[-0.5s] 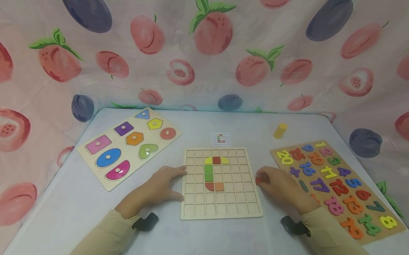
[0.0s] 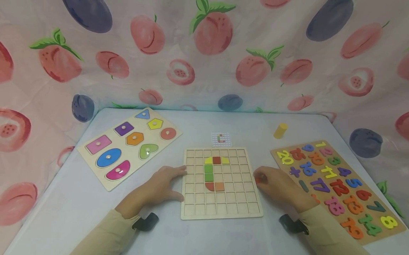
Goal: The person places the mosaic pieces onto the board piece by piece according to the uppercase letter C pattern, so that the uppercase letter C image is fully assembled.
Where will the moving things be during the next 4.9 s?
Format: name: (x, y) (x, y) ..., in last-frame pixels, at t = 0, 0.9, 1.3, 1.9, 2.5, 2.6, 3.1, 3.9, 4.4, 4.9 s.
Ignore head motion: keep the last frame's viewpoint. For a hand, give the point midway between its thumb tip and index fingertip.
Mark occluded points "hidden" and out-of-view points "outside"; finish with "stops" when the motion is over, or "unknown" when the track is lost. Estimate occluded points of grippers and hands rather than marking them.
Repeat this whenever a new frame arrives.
red quarter-circle mosaic piece: (258, 180) (259, 177) (253, 176) (240, 179) (232, 183) (231, 183) (229, 184) stops
right hand: (256, 179) (256, 177) (250, 177) (237, 180) (229, 184) (228, 185) (227, 185) stops

